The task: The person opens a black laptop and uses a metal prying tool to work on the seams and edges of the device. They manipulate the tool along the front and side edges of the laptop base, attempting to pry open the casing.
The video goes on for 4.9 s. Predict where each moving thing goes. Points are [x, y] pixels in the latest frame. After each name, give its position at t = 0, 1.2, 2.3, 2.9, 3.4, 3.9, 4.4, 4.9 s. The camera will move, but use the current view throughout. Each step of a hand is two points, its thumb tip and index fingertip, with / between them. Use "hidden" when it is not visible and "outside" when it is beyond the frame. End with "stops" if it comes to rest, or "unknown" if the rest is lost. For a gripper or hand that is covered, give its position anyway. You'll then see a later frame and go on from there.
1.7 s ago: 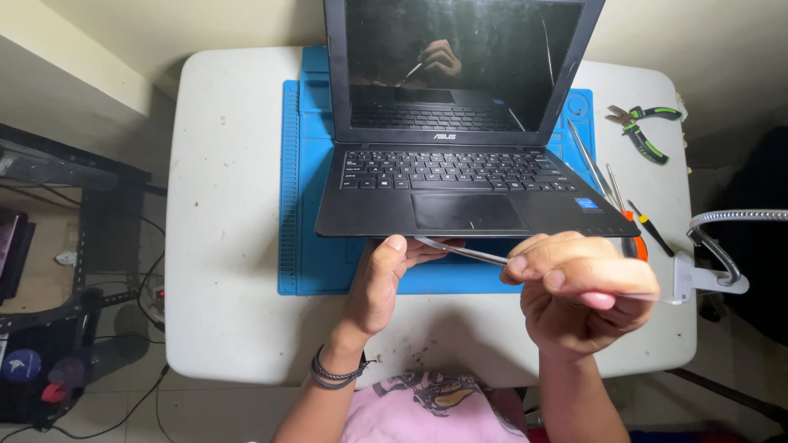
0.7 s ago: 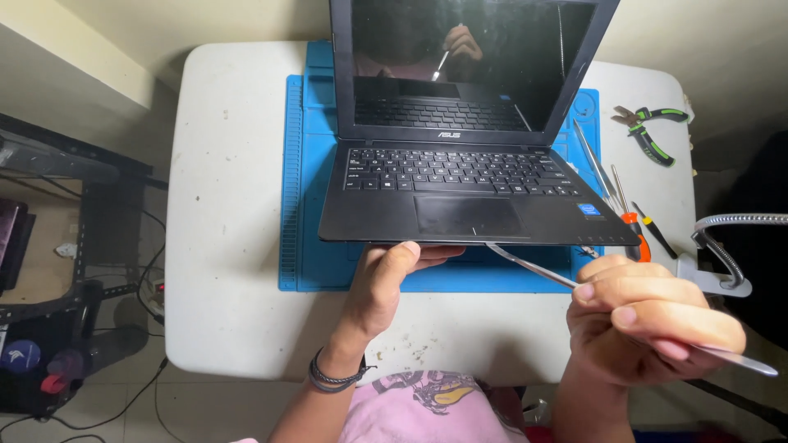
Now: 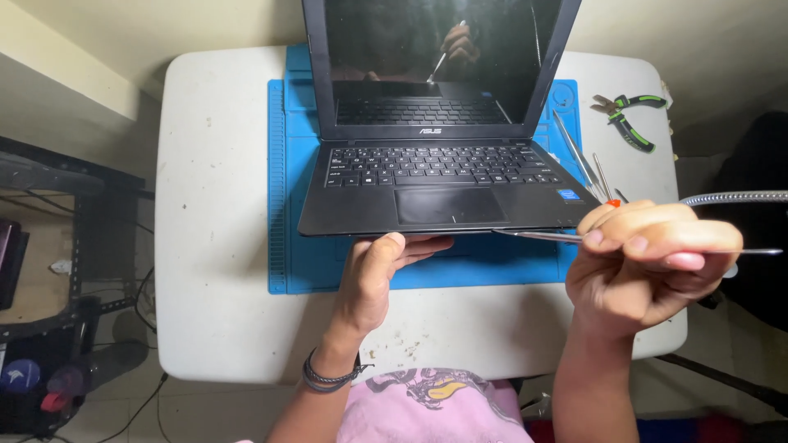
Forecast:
metal prying tool: [609, 241] [658, 263] [688, 264] [701, 269] [702, 268] [704, 268] [691, 295] [693, 271]
left hand: [397, 240]/[438, 253] [395, 252]/[435, 276] [402, 249]/[387, 277] [400, 249]/[384, 275] [400, 249]/[400, 277] [404, 252]/[417, 279] [401, 241]/[402, 271] [400, 243]/[398, 273]
right hand: [690, 248]/[654, 245] [748, 281]/[702, 273] [704, 245]/[750, 274] [725, 246]/[758, 289] [707, 241]/[745, 283] [720, 237]/[740, 280] [683, 262]/[705, 312] [662, 234]/[697, 278]

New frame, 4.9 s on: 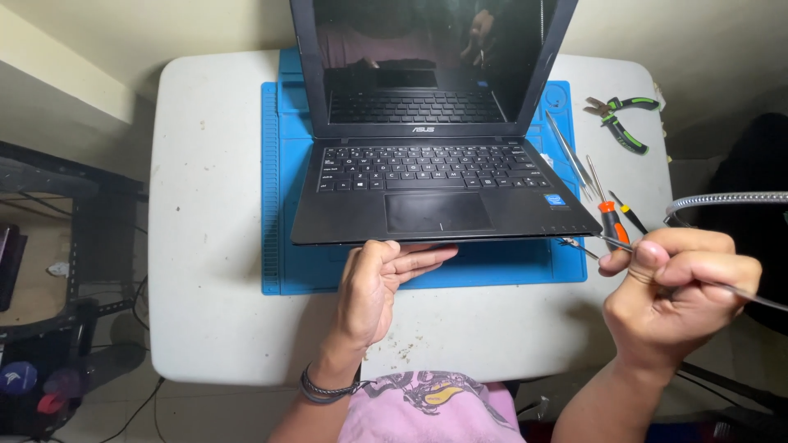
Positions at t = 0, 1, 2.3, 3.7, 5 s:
black ASUS laptop: [422, 143] [417, 142] [392, 148] [403, 144] [408, 147]
metal prying tool: [680, 269] [610, 276] [305, 333] [335, 322] [486, 258]
left hand: [390, 244]/[388, 273] [399, 248]/[388, 274] [339, 250]/[337, 219] [310, 241]/[290, 202] [325, 240]/[298, 208]
right hand: [648, 233]/[683, 276] [617, 261]/[675, 298] [288, 332]/[292, 324] [307, 324]/[308, 308] [438, 218]/[458, 217]

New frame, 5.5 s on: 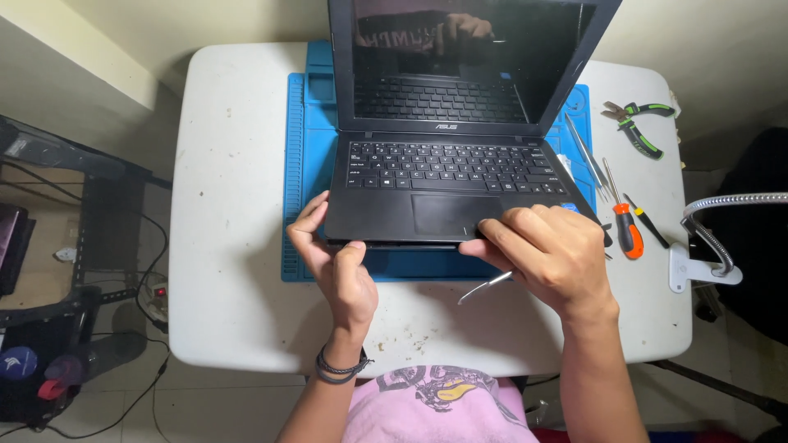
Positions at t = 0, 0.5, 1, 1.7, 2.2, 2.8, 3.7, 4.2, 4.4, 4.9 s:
metal prying tool: [520, 271] [563, 216] [568, 187] [585, 218] [575, 209] [599, 217] [572, 208] [513, 178] [503, 172] [497, 141]
left hand: [353, 252]/[328, 214] [336, 224]/[326, 220] [360, 206]/[331, 181] [353, 192]/[330, 169] [338, 189]/[321, 158] [331, 206]/[326, 176] [353, 221]/[332, 190] [391, 213]/[347, 180] [404, 214]/[352, 180] [402, 216]/[352, 182]
right hand: [465, 240]/[490, 234] [523, 189]/[544, 183] [550, 173]/[555, 179] [562, 220]/[562, 208] [564, 225]/[567, 227] [586, 208]/[596, 230] [544, 202]/[551, 200] [517, 151]/[506, 117] [514, 153]/[506, 104] [505, 125]/[500, 69]

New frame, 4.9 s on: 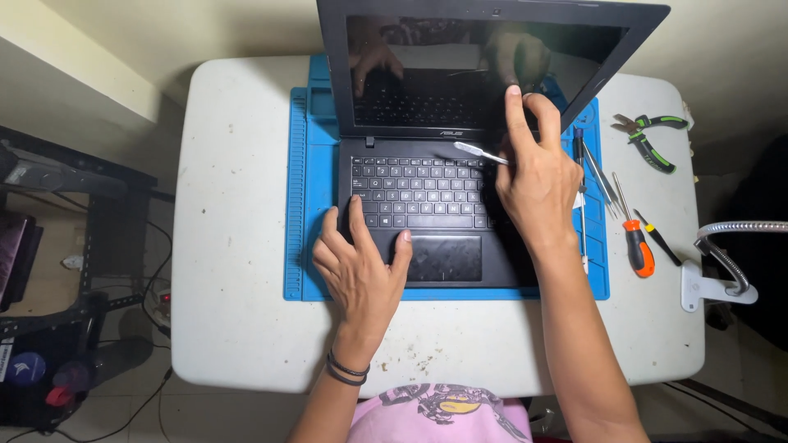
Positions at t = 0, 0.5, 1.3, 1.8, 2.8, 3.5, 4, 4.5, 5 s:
metal prying tool: [505, 161] [497, 180] [415, 282] [406, 298] [400, 291] [399, 299] [438, 286] [504, 235] [555, 163]
left hand: [407, 235]/[355, 201] [379, 229]/[349, 195] [315, 220]/[329, 202] [308, 229]/[331, 214] [344, 225]/[337, 218] [346, 229]/[344, 224] [343, 241]/[328, 213] [392, 255]/[376, 212] [361, 170]/[336, 142]
right hand: [514, 144]/[509, 89] [490, 162]/[494, 112] [378, 284]/[371, 273] [378, 292]/[373, 281] [365, 286]/[374, 286] [371, 310]/[382, 302] [398, 278]/[404, 278] [480, 213]/[491, 196] [548, 150]/[560, 156]

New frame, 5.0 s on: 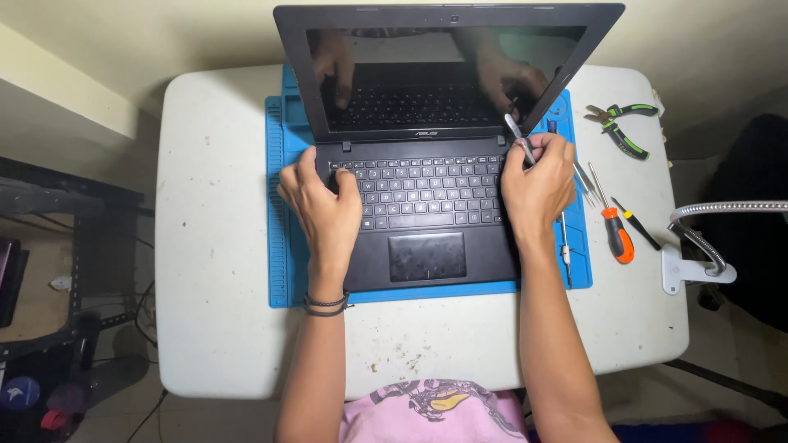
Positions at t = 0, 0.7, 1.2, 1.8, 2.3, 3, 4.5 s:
black ASUS laptop: [426, 151] [426, 151] [425, 153] [424, 153] [422, 155] [423, 155] [417, 138]
metal prying tool: [531, 158] [531, 153] [531, 153] [536, 160] [560, 175] hidden [532, 161]
left hand: [339, 175]/[312, 149] [332, 170]/[316, 148] [325, 173]/[317, 151] [322, 166]/[318, 153] [336, 171]/[315, 155] [319, 164]/[317, 154] [311, 163]/[314, 152]
right hand: [523, 145]/[535, 150] [521, 141]/[538, 149] [523, 140]/[535, 154] [525, 147]/[535, 157] [558, 185]/[563, 177] [496, 166]/[506, 153] [401, 166]/[396, 143]

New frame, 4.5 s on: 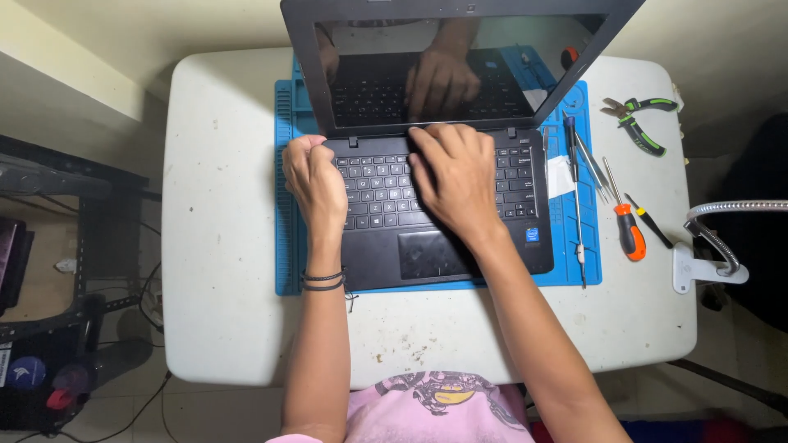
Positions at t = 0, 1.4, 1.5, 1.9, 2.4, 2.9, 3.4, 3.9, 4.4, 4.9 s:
black ASUS laptop: [431, 128] [438, 145] [436, 144] [437, 146] [437, 147] [440, 145] [438, 149] [444, 187] [440, 151] [437, 147]
left hand: [321, 151]/[324, 140] [352, 158]/[325, 143] [351, 158]/[324, 143] [346, 160]/[324, 143] [332, 153]/[324, 145] [405, 225]/[369, 166] [398, 292]/[375, 201] stops
right hand: [413, 157]/[409, 133] [544, 142]/[547, 149] [544, 141]/[548, 148] [538, 140]/[543, 145] [529, 148]/[547, 138] [547, 176]/[556, 165] [513, 74]/outside [553, 171]/[575, 154] [582, 69]/[610, 23] [525, 85]/[524, 19]

